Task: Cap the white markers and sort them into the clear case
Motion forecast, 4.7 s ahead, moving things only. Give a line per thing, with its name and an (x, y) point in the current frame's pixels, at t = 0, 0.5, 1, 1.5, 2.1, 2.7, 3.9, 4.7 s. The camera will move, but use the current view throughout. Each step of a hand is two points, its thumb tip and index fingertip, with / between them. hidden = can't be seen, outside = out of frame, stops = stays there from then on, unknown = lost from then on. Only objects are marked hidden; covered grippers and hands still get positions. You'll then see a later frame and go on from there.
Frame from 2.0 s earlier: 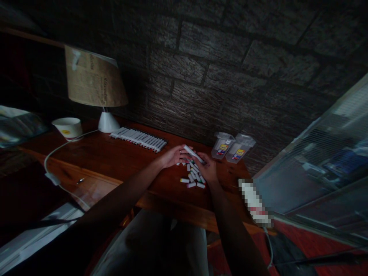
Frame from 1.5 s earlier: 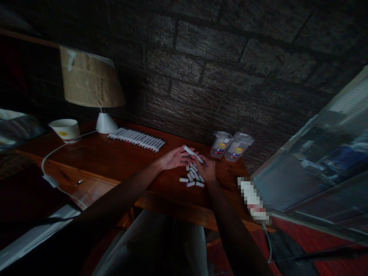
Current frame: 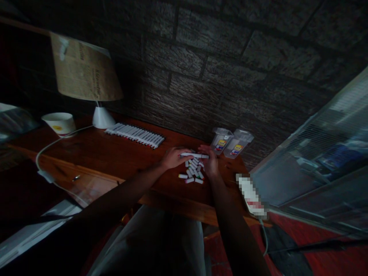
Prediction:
white marker: (191, 155) (190, 151) (190, 150) (195, 150) (200, 150) (199, 150) (202, 154) (199, 160)
left hand: (192, 158)/(193, 155) (190, 155)/(192, 151) (190, 153)/(191, 150) (191, 154)/(195, 148) (192, 155)/(195, 152) (191, 155)/(193, 152) (196, 163)/(199, 151) (194, 178)/(200, 146)
right hand: (208, 149)/(201, 147) (204, 149)/(205, 147) (205, 148)/(205, 147) (204, 148)/(210, 142) (208, 149)/(219, 143) (206, 148)/(218, 143) (210, 147)/(213, 144) (201, 150)/(204, 141)

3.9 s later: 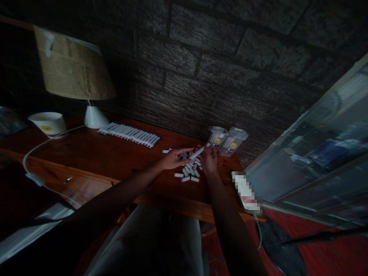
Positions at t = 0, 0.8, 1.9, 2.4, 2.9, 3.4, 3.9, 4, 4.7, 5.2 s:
white marker: (198, 153) (194, 158) (195, 154) (193, 146) (194, 146) (229, 129) hidden hidden hidden hidden
white marker: hidden hidden hidden hidden hidden hidden hidden hidden (151, 141) (158, 140)
left hand: (191, 162)/(194, 150) (190, 176)/(196, 145) (190, 166)/(192, 142) (184, 148)/(185, 146) (184, 149)/(184, 145) (185, 150)/(184, 144) (182, 147)/(182, 144) (181, 147)/(182, 144) (180, 146)/(181, 145) (158, 141)/(158, 140)
right hand: (205, 145)/(208, 143) (196, 148)/(199, 139) (200, 146)/(203, 139) (201, 146)/(202, 144) (202, 146)/(204, 144) (234, 130)/(237, 135) (226, 125)/(226, 127) (224, 127)/(226, 127) (214, 142)/(212, 143) (210, 150)/(206, 155)

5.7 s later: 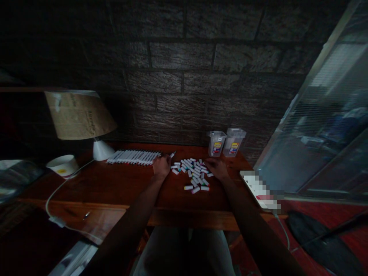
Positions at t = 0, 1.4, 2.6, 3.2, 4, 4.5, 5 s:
white marker: (171, 156) (182, 155) (179, 155) (174, 152) (174, 150) (177, 150) (190, 162)
white marker cap with green end: hidden (199, 160) (190, 162) (177, 159) (174, 159) hidden hidden
left hand: (170, 158)/(171, 158) (183, 157)/(180, 156) (185, 157)/(188, 155) (176, 150)/(178, 150) (177, 151)/(179, 148) (178, 151)/(181, 155) (189, 165)/(190, 161)
right hand: (205, 162)/(204, 162) (200, 164)/(199, 160) (195, 166)/(195, 165) (211, 160)/(210, 161) (198, 170)/(198, 171) (192, 180)/(193, 179) (206, 158)/(205, 157)

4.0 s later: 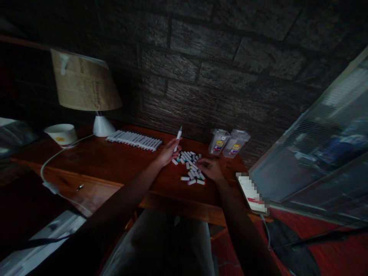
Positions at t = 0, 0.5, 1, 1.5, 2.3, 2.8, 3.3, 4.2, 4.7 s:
white marker: (178, 139) (181, 140) (191, 154) (189, 153) (193, 152) (192, 151) (187, 148) (181, 143) (182, 143)
white marker cap with green end: (176, 149) hidden hidden hidden (184, 149) (182, 144) (178, 142) (170, 140) (171, 140)
left hand: (180, 140)/(182, 139) (181, 141)/(183, 145) (190, 157)/(190, 153) (188, 156)/(190, 152) (188, 154)/(190, 147) (186, 149)/(187, 145) (184, 146)/(183, 144) (176, 141)/(175, 142) (178, 140)/(176, 142)
right hand: (197, 163)/(196, 165) (190, 172)/(190, 171) (207, 153)/(206, 152) (210, 152)/(209, 149) (201, 159)/(202, 155) (201, 159)/(201, 156) (201, 159)/(201, 154) (205, 162)/(201, 159) (199, 173)/(198, 175)

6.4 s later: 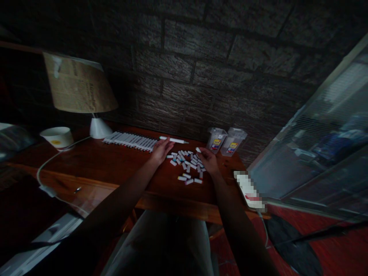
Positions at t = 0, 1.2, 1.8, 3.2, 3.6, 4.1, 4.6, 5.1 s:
white marker: (175, 140) (189, 148) (205, 144) (193, 148) (192, 150) (193, 153) (193, 153) (192, 150)
white marker cap with green end: (163, 138) hidden (163, 136) (182, 140) hidden hidden hidden hidden
white marker cap: (198, 150) (199, 153) (208, 153) (200, 156) (200, 156) (200, 158) hidden hidden
left hand: (170, 138)/(168, 140) (178, 140)/(184, 145) (164, 136)/(170, 139) (180, 138)/(179, 138) (185, 143)/(184, 141) (186, 146)/(188, 145) (186, 147)/(188, 146) (185, 143)/(188, 142)
right hand: (198, 153)/(197, 150) (196, 154)/(195, 149) (204, 149)/(204, 146) (195, 153)/(192, 149) (193, 154)/(192, 150) (192, 155)/(192, 154) (192, 155)/(192, 158) (193, 154)/(193, 152)

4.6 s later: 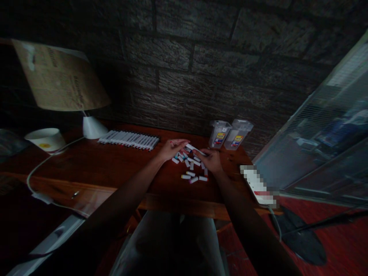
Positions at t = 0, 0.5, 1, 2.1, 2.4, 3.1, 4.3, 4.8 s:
white marker: (195, 150) (194, 147) (190, 142) (199, 147) (200, 147) (222, 155) (221, 152) (213, 147)
left hand: (188, 144)/(190, 143) (187, 139)/(190, 138) (185, 139)/(182, 139) (192, 152)/(190, 148) (194, 154)/(193, 150) (186, 140)/(184, 140) (190, 148)/(190, 144) (194, 154)/(193, 150)
right hand: (195, 152)/(195, 155) (196, 151)/(195, 149) (202, 148)/(200, 144) (210, 143)/(212, 140) (206, 146)/(214, 135) (234, 144)/(233, 147) (237, 141)/(230, 148) (222, 140)/(217, 146)

